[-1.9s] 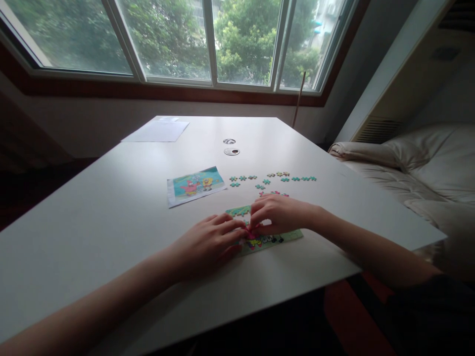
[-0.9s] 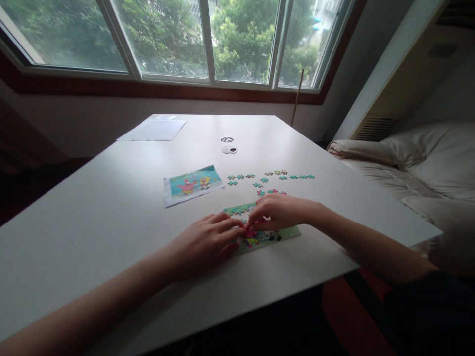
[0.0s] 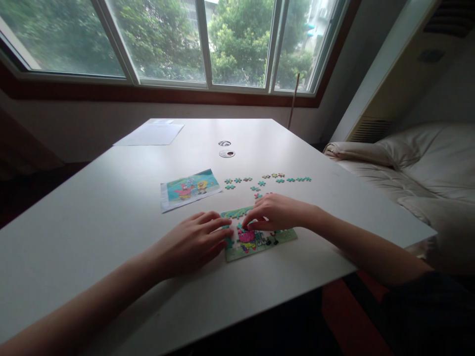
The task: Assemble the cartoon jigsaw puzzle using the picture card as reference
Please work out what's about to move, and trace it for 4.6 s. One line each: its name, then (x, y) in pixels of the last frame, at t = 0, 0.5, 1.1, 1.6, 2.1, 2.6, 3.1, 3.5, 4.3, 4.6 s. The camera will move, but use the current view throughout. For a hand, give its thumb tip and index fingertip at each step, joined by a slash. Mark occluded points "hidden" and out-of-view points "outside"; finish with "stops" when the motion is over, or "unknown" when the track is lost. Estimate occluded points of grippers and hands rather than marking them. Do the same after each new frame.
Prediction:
teal and pink jigsaw piece: (258, 196) (258, 196) (258, 196) (258, 198) (258, 198) (255, 199) (247, 208) (242, 212) (239, 217) (233, 224)
left hand: (225, 242)/(237, 236) (222, 239)/(230, 235) (221, 239)/(231, 235) (223, 238)/(231, 235) (223, 238)/(229, 236) (224, 237)/(230, 235) (224, 238)/(229, 236) (224, 238)/(230, 236) (225, 229)/(229, 230) (233, 226)/(232, 230)
right hand: (251, 229)/(245, 230) (251, 232)/(243, 233) (262, 194)/(264, 193) (258, 200)/(261, 197) (260, 203)/(259, 196) (259, 202)/(258, 197) (251, 204)/(246, 205) (247, 208)/(238, 210) (244, 213)/(235, 211) (236, 225)/(228, 207)

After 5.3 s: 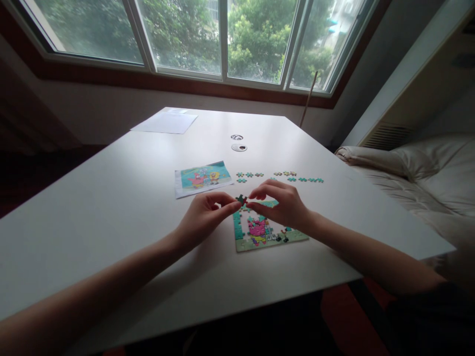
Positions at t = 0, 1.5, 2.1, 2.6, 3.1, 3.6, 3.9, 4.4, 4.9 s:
teal and pink jigsaw piece: (241, 200) (253, 215) (254, 219) (255, 218) (262, 215) stops
left hand: (245, 204)/(241, 211) (241, 225)/(249, 222) (242, 225)/(250, 221) (243, 226)/(250, 222) (242, 239)/(257, 229) stops
right hand: (249, 206)/(250, 201) (254, 213)/(255, 213) (254, 214)/(260, 216) (259, 215)/(259, 217) (291, 179)/(288, 180) (293, 198)/(292, 193) (290, 197)/(289, 193) (284, 197)/(282, 194) (282, 196)/(280, 194)

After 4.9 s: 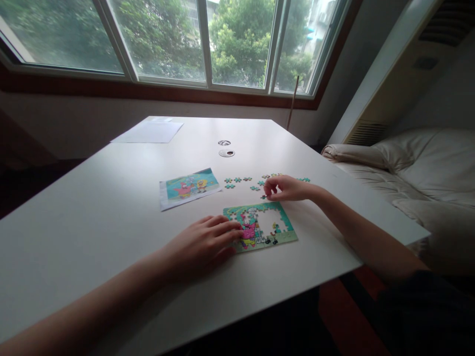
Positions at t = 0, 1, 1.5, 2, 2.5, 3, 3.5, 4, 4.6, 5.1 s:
pink and teal jigsaw piece: (264, 197) (245, 211) (244, 213) (254, 197) (266, 192) (246, 216) (246, 217) (247, 217) (248, 218) (249, 222)
right hand: (270, 199)/(268, 197) (247, 212)/(241, 210) (245, 215)/(243, 212) (255, 198)/(254, 200) (268, 197)/(266, 199) (253, 224)/(248, 214) (248, 226)/(247, 213) (248, 223)/(247, 212) (251, 229)/(250, 214) (254, 229)/(250, 224)

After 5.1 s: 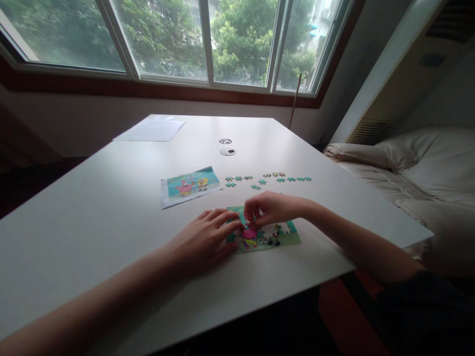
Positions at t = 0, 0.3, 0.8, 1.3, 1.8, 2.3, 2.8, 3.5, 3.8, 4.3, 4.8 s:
pink and teal jigsaw piece: (249, 221) (249, 212) (245, 209) (247, 214) (247, 215) (247, 215) (249, 213) (248, 216) stops
right hand: (254, 227)/(251, 223) (250, 219)/(250, 215) (248, 210)/(240, 210) (249, 212)/(247, 213) (247, 212)/(244, 212) (246, 214)/(247, 211) (248, 211)/(250, 209) (246, 216)/(251, 211) (247, 216)/(251, 211) (270, 208)/(273, 203) (275, 215)/(276, 206)

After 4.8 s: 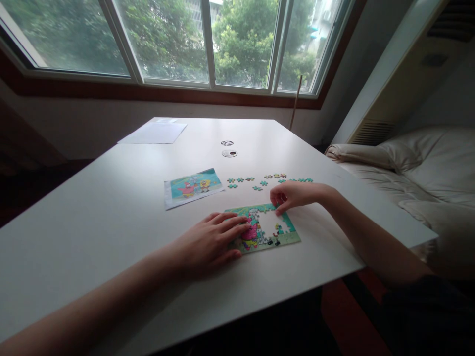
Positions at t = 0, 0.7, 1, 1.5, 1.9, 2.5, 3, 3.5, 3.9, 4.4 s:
pink and teal jigsaw piece: hidden hidden (284, 196) (283, 197) (283, 196) (242, 219) (241, 223) stops
left hand: (241, 254)/(255, 228) (223, 243)/(234, 235) (224, 246)/(234, 238) (223, 247)/(234, 239) (223, 247)/(233, 239) (225, 246)/(236, 238) (226, 247)/(236, 239) (227, 246)/(239, 235) (228, 246)/(240, 234) (231, 244)/(242, 231)
right hand: (277, 216)/(278, 207) (277, 211)/(278, 203) (285, 189)/(286, 189) (285, 201)/(284, 197) (285, 202)/(285, 196) (244, 220)/(242, 218) (242, 223)/(241, 222) stops

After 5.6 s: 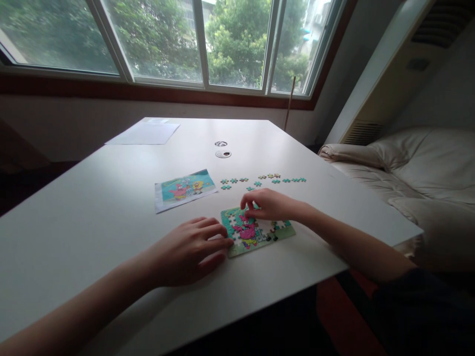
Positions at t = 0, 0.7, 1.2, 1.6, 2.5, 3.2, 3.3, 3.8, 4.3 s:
right hand: (247, 213)/(244, 210) (305, 183)/(302, 178) (307, 186)/(307, 182) (284, 183)/(282, 179) (276, 184)/(273, 183) (270, 176)/(268, 176) (268, 176)/(266, 174) (264, 180)/(264, 177) (265, 179)/(264, 177)

